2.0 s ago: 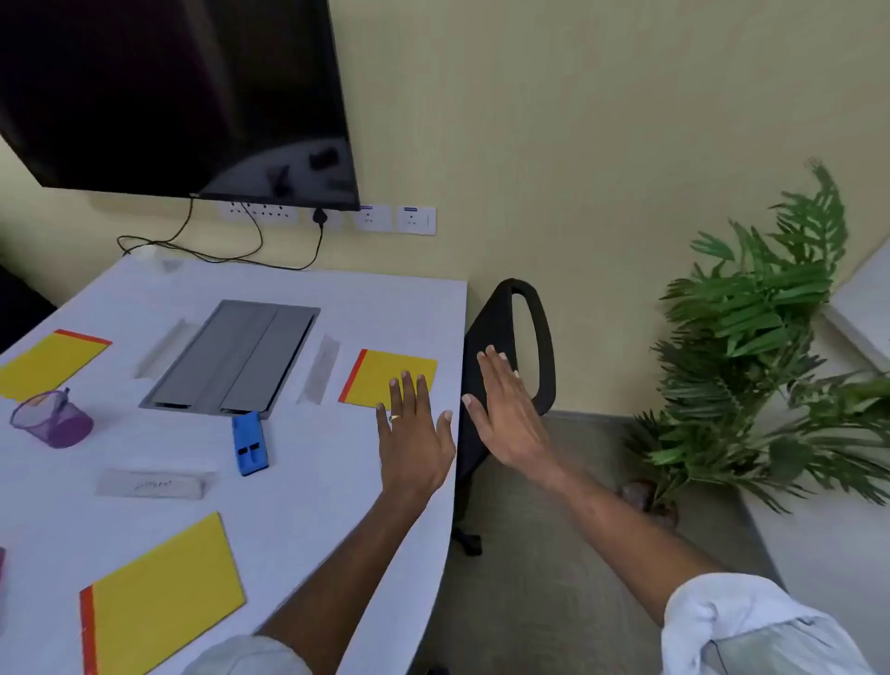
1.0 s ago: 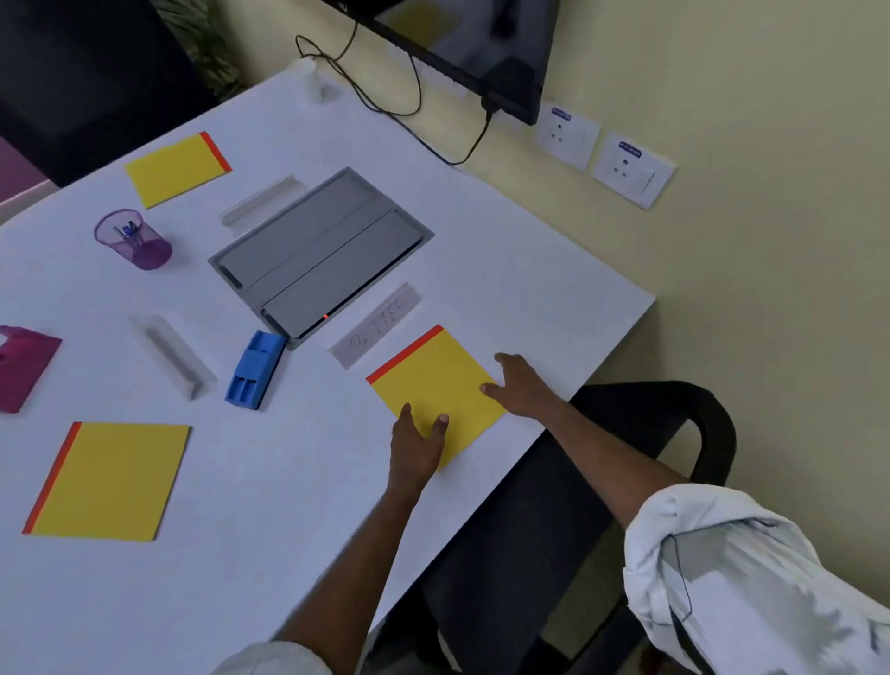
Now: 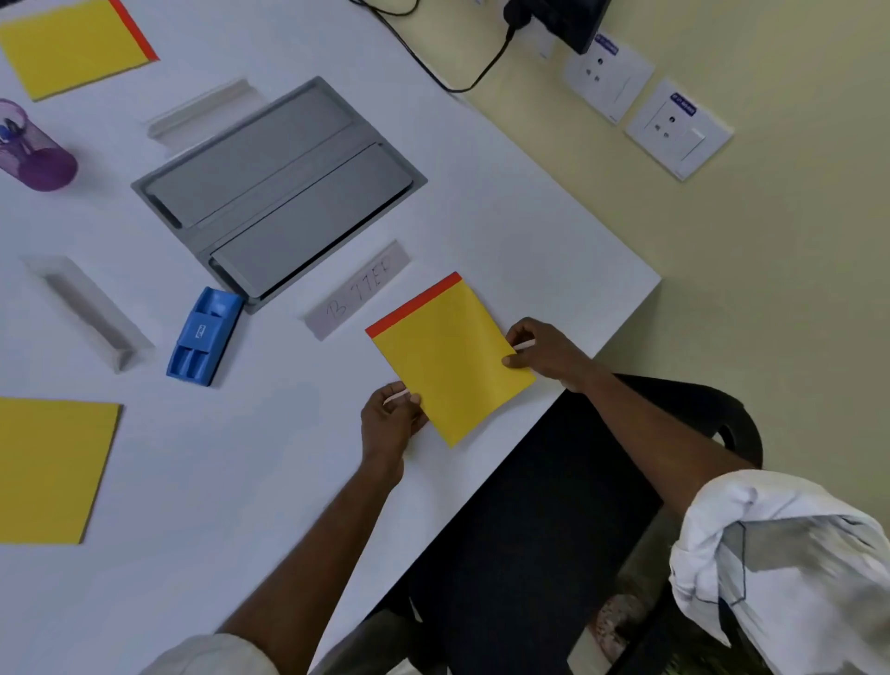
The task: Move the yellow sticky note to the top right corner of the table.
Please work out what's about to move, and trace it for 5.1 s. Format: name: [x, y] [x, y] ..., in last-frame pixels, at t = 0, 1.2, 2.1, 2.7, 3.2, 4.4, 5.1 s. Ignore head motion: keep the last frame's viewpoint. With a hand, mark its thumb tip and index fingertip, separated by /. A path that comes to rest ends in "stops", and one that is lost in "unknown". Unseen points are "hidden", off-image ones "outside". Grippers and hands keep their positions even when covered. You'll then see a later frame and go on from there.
yellow notepad with red strip: [451, 358] [493, 193] [508, 184] stops
yellow notepad with red strip: [42, 469] [42, 469] [42, 469] [42, 469] [42, 469] [16, 490] [81, 434]
left hand: [416, 399]/[409, 391] [513, 244]/[490, 220] [471, 253]/[452, 217] [187, 376]/[156, 317] [4, 517]/outside outside [39, 516]/[47, 474]
right hand: [505, 364]/[509, 347] [538, 226]/[536, 199] [489, 237]/[500, 200] [242, 351]/[265, 286] [54, 447]/[63, 381] [117, 444]/[109, 438] [228, 413]/[213, 393]

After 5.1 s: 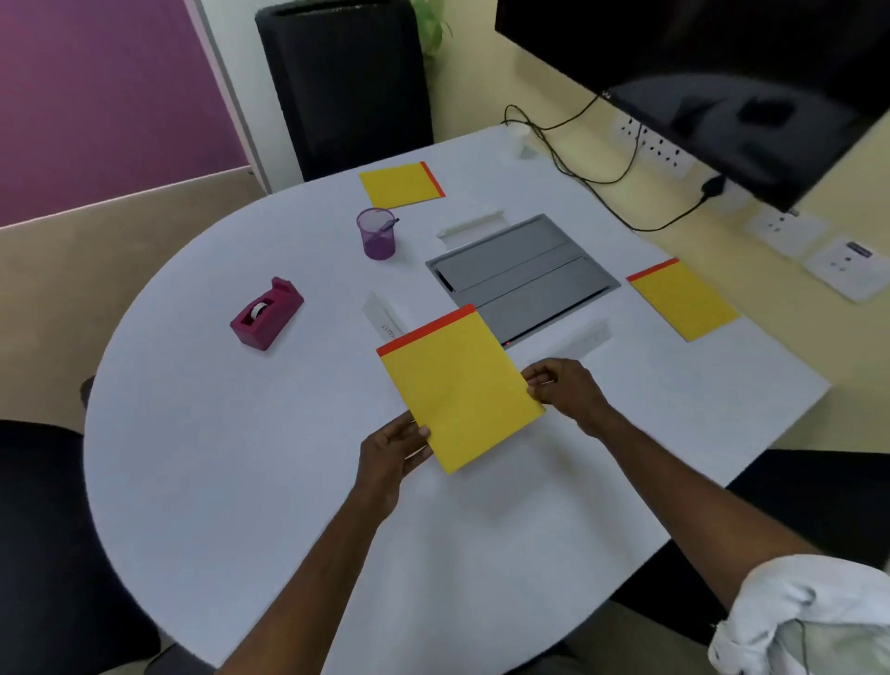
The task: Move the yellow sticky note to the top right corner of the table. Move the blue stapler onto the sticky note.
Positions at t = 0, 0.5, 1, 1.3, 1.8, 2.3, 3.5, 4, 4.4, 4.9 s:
yellow notepad with red strip: [459, 387] [615, 340] [684, 309] [692, 300] [682, 302] [684, 298] stops
left hand: [432, 432]/[428, 410] [604, 365]/[596, 349] [681, 321]/[668, 315] [687, 317]/[680, 308] [656, 291]/[639, 281] [650, 301]/[647, 274] [572, 292]/[566, 266] [475, 341]/[464, 309] [483, 384]/[460, 355] [487, 367]/[462, 338]
right hand: [544, 395]/[533, 380] [699, 353]/[695, 340] [731, 335]/[730, 333] [732, 326]/[731, 326] [719, 325]/[730, 319] [687, 331]/[689, 318] [595, 313]/[606, 288] [491, 353]/[498, 317] [487, 371]/[484, 332] [495, 350]/[487, 311]

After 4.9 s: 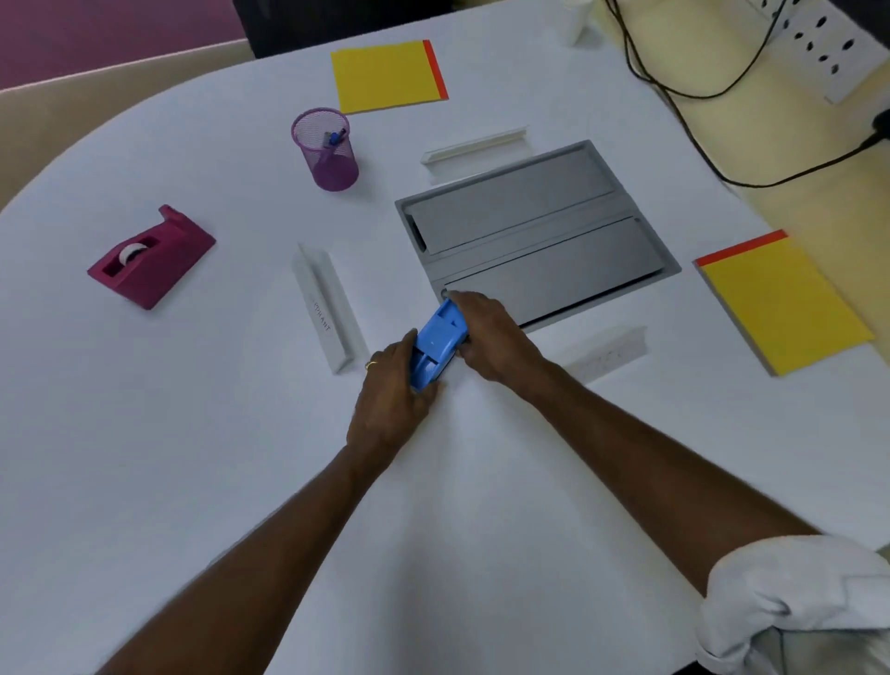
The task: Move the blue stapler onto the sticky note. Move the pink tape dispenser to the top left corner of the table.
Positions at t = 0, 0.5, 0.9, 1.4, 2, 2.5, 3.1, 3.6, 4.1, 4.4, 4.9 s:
blue plastic stapler-like block: [437, 344] [586, 254] [688, 242] [721, 225] [735, 225] stops
left hand: [438, 384]/[410, 333] [591, 292]/[572, 242] [696, 266]/[681, 229] [725, 250]/[715, 217] [719, 248]/[718, 206] [629, 283]/[625, 230] [182, 426]/[158, 317] outside unknown
right hand: [459, 356]/[458, 293] [635, 269]/[653, 209] [739, 252]/[751, 211] [759, 231]/[755, 212] [753, 238]/[763, 220] [664, 279]/[685, 241] [276, 446]/[330, 328] outside unknown

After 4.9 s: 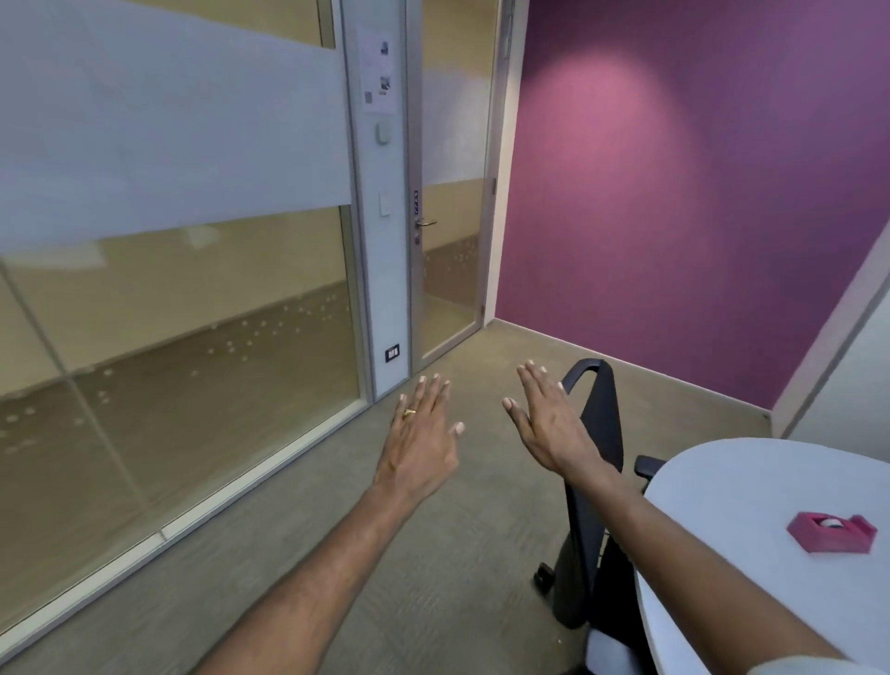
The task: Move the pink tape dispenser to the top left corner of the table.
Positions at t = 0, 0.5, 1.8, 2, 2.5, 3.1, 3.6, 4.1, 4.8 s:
left hand: [455, 417]/[442, 373] [445, 330]/[440, 303] [555, 288]/[562, 284] [581, 285]/[588, 281] [643, 294]/[653, 292] [712, 309]/[730, 311] [788, 345]/[812, 351] [841, 389]/[873, 401] [853, 448]/outside
right hand: [505, 396]/[520, 364] [477, 323]/[490, 305] [577, 295]/[590, 302] [604, 292]/[617, 299] [658, 299]/[671, 309] [722, 318]/[736, 335] [798, 365]/[811, 385] [838, 411]/[853, 435] [821, 460]/[836, 480]

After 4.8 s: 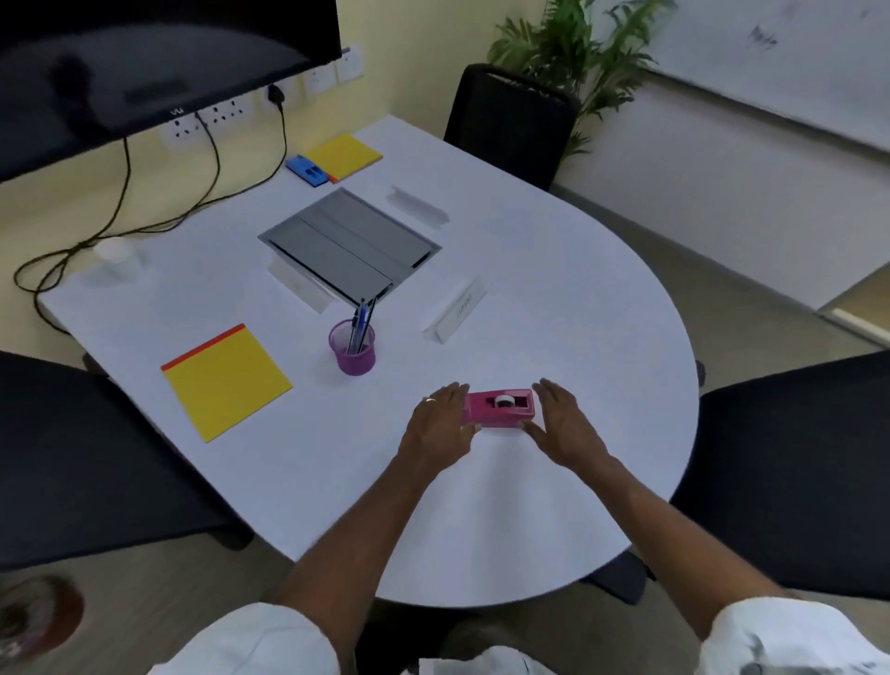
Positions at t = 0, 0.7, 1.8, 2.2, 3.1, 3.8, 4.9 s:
pink tape dispenser: [499, 408] [498, 415] [401, 300] [295, 260] [223, 217] [220, 214] [226, 198]
left hand: [479, 423]/[464, 383] [469, 414]/[478, 386] [356, 302]/[361, 265] [239, 250]/[245, 214] [214, 233]/[197, 227] [225, 227]/[217, 223] [239, 237]/[233, 227]
right hand: [522, 424]/[539, 385] [523, 414]/[518, 387] [410, 307]/[414, 272] [279, 264]/[297, 238] [224, 215]/[234, 193] [224, 221]/[224, 216] [250, 214]/[263, 215]

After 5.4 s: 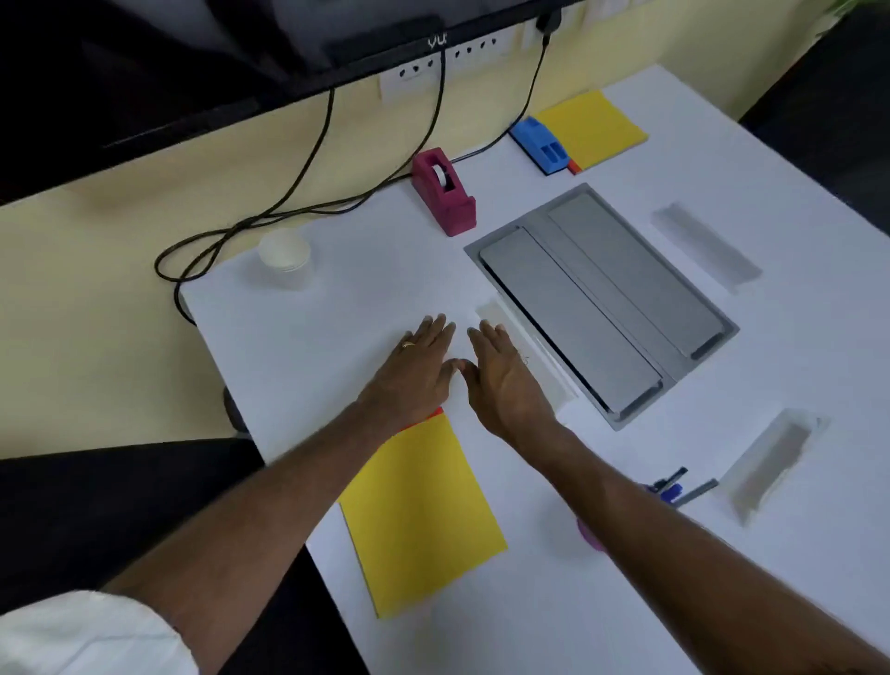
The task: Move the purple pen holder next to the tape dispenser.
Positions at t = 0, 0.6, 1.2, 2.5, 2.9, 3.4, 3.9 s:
purple mesh pen holder: [598, 532] [598, 532] [631, 521] [418, 235] [474, 188] [514, 162] [497, 184]
left hand: [455, 366]/[451, 326] [618, 543]/[621, 479] [618, 524]/[609, 480] [393, 234]/[390, 217] [447, 188]/[451, 169] [489, 154]/[497, 156] [480, 160]/[486, 167]
right hand: [468, 366]/[476, 333] [652, 598]/[681, 542] [659, 582]/[690, 534] [431, 252]/[441, 217] [492, 211]/[503, 173] [530, 172]/[538, 149] [517, 185]/[521, 163]

